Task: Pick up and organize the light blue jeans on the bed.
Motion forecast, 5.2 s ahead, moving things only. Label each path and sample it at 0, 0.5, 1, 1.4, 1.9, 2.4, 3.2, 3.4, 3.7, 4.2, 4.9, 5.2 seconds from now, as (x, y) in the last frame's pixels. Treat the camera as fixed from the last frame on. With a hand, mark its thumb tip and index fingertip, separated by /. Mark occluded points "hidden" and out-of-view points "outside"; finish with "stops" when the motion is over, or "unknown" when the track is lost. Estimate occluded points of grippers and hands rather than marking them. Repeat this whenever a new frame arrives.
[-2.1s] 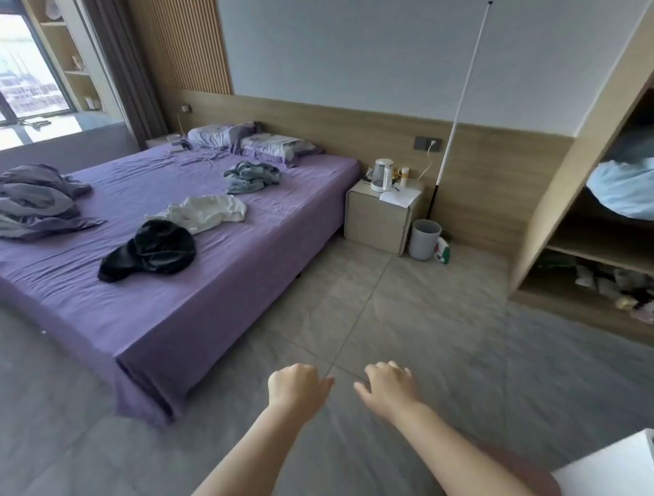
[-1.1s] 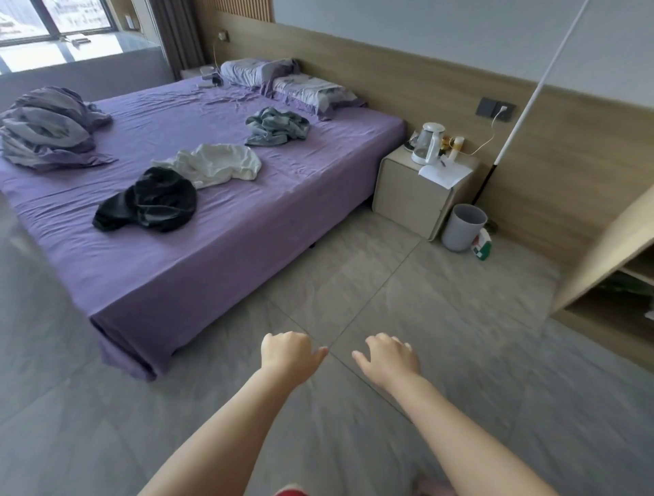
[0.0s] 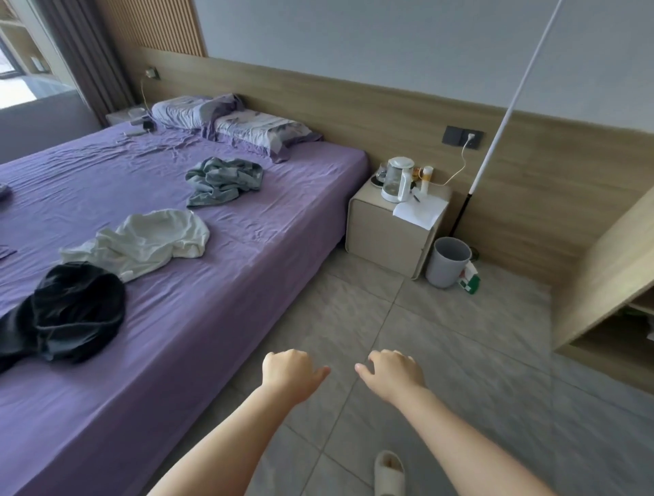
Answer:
left hand: (325, 363)/(299, 375) (359, 284)/(340, 301) (353, 248)/(339, 262) (350, 211)/(338, 220) (330, 186)/(321, 190) (312, 173)/(303, 179) (258, 154)/(251, 158) (251, 154)/(245, 159) (241, 153)/(237, 156) (232, 172)/(224, 167) (230, 167)/(218, 167) (239, 151)/(228, 158)
right hand: (358, 362)/(373, 364) (375, 277)/(383, 286) (367, 242)/(373, 248) (361, 202)/(364, 205) (344, 175)/(344, 179) (318, 162)/(317, 165) (267, 148)/(268, 151) (258, 149)/(260, 153) (246, 152)/(248, 156) (239, 169)/(237, 168) (244, 169)/(245, 171) (245, 157)/(247, 165)

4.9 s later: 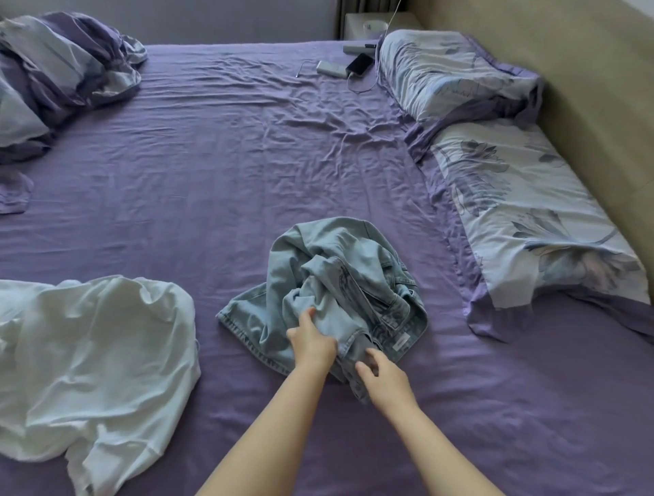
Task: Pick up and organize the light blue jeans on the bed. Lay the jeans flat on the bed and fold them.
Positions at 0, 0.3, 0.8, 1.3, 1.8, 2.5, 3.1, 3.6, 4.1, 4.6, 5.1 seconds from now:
light blue jeans: (332, 291) (331, 295) (307, 299) (307, 322) (381, 285) (394, 314) (257, 368) (277, 399) outside outside outside
left hand: (328, 339)/(312, 306) (358, 356)/(333, 328) (340, 365)/(337, 374) (193, 98)/outside unknown
right hand: (358, 360)/(367, 346) (378, 348)/(371, 358) (388, 301)/(392, 279) unknown

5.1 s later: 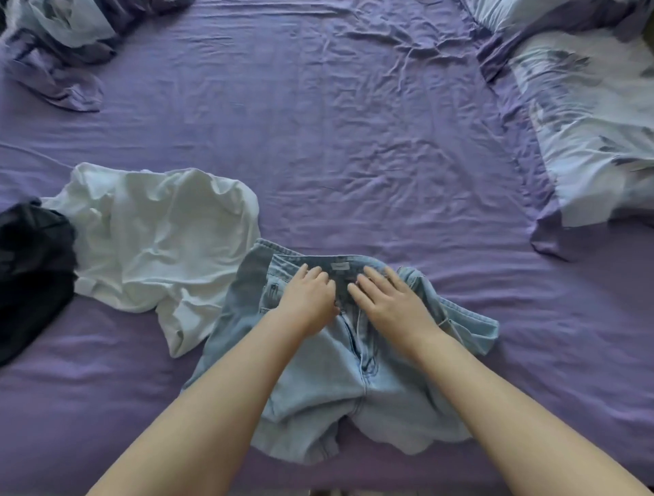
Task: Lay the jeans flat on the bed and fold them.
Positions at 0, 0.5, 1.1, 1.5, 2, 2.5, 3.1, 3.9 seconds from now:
light blue jeans: (347, 373) (342, 366) (350, 365) (347, 369) (350, 366) (346, 359) (343, 354) (348, 346)
left hand: (338, 301)/(328, 278) (330, 298)/(321, 297) (356, 339)/(358, 337) (364, 341)/(362, 329) (356, 331)/(359, 328) (345, 281)/(349, 280) (349, 281)/(342, 258) (349, 272)/(337, 278)
right hand: (379, 313)/(357, 284) (373, 298)/(366, 287) (368, 331)/(366, 307) (359, 371)/(371, 355) (359, 376)/(361, 363) (356, 407)/(358, 375) (354, 329)/(358, 324) (362, 276)/(359, 262)

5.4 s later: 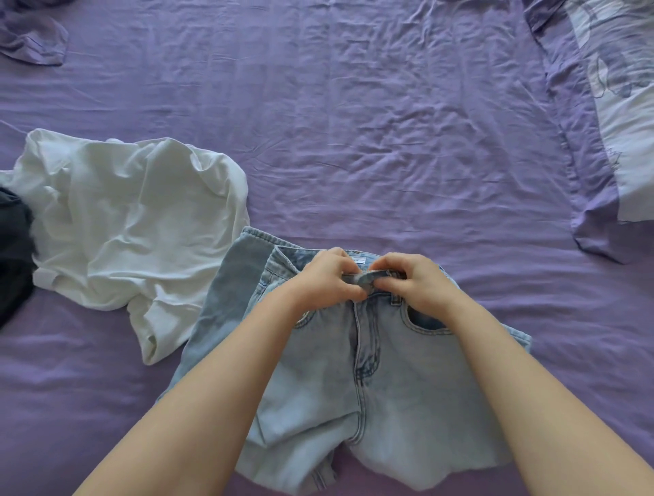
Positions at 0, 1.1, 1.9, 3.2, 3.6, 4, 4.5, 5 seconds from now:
light blue jeans: (356, 368) (354, 374) hidden hidden hidden hidden hidden (148, 447)
left hand: (367, 293)/(364, 285) (291, 296)/(293, 285) unknown
right hand: (373, 281)/(367, 274) (416, 292)/(415, 284) unknown

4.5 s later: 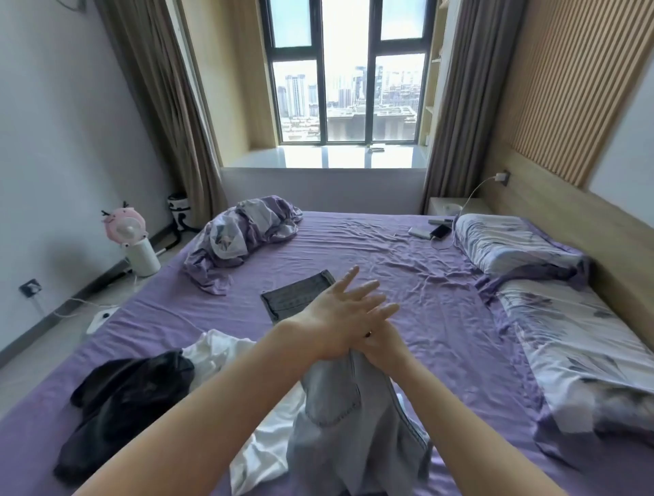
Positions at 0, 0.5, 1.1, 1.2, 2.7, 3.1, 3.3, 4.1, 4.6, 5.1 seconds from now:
light blue jeans: (347, 409) (337, 420) (330, 381) (328, 378) outside outside outside (342, 463) (359, 459) (358, 465)
left hand: (357, 328)/(393, 296) (330, 347)/(346, 341) (307, 288)/(327, 285) (301, 279)/(322, 278) (278, 454)/(281, 451) (247, 450)/(250, 457) (258, 440)/(256, 443) (293, 435)/(295, 408) (314, 458)/(310, 432) outside/(302, 493)
right hand: (342, 331)/(340, 315) (376, 414)/(373, 399) (381, 373)/(386, 376) (378, 370)/(384, 376) (373, 432)/(368, 429) (354, 428)/(347, 428) (348, 426)/(343, 424) (351, 414)/(346, 397) (322, 462)/(317, 443) (323, 489)/(324, 493)

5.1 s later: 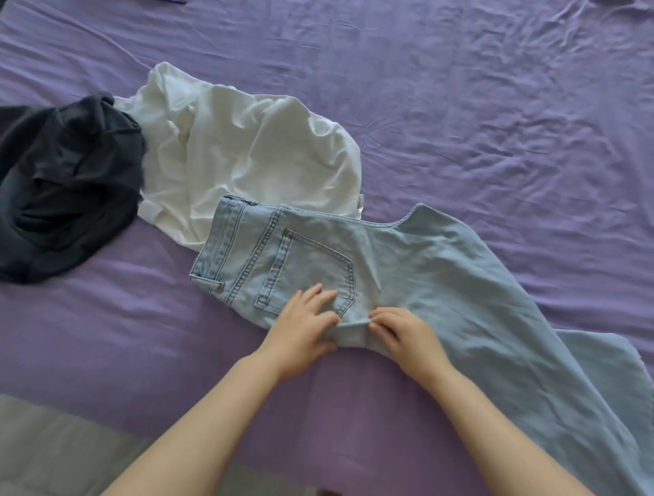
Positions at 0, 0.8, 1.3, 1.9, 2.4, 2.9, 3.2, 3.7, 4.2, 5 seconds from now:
light blue jeans: (429, 302) (443, 303) (454, 314) (450, 332) (424, 321) (466, 351) (508, 332) (530, 344) (505, 347) (502, 342)
left hand: (337, 343)/(338, 320) (335, 299)/(340, 296) (361, 316)/(369, 306) (375, 366)/(367, 309) (495, 324)/(516, 286) (516, 321)/(533, 285) (543, 300)/(564, 248) (577, 292)/(591, 287) (573, 309)/(580, 303) (555, 280)/(572, 265)
right hand: (372, 324)/(372, 327) (388, 357)/(383, 337) (391, 355)/(389, 357) (412, 400)/(401, 376) (589, 353)/(572, 319) (565, 368)/(570, 366) outside (652, 342)/outside (630, 379)/(616, 348) outside

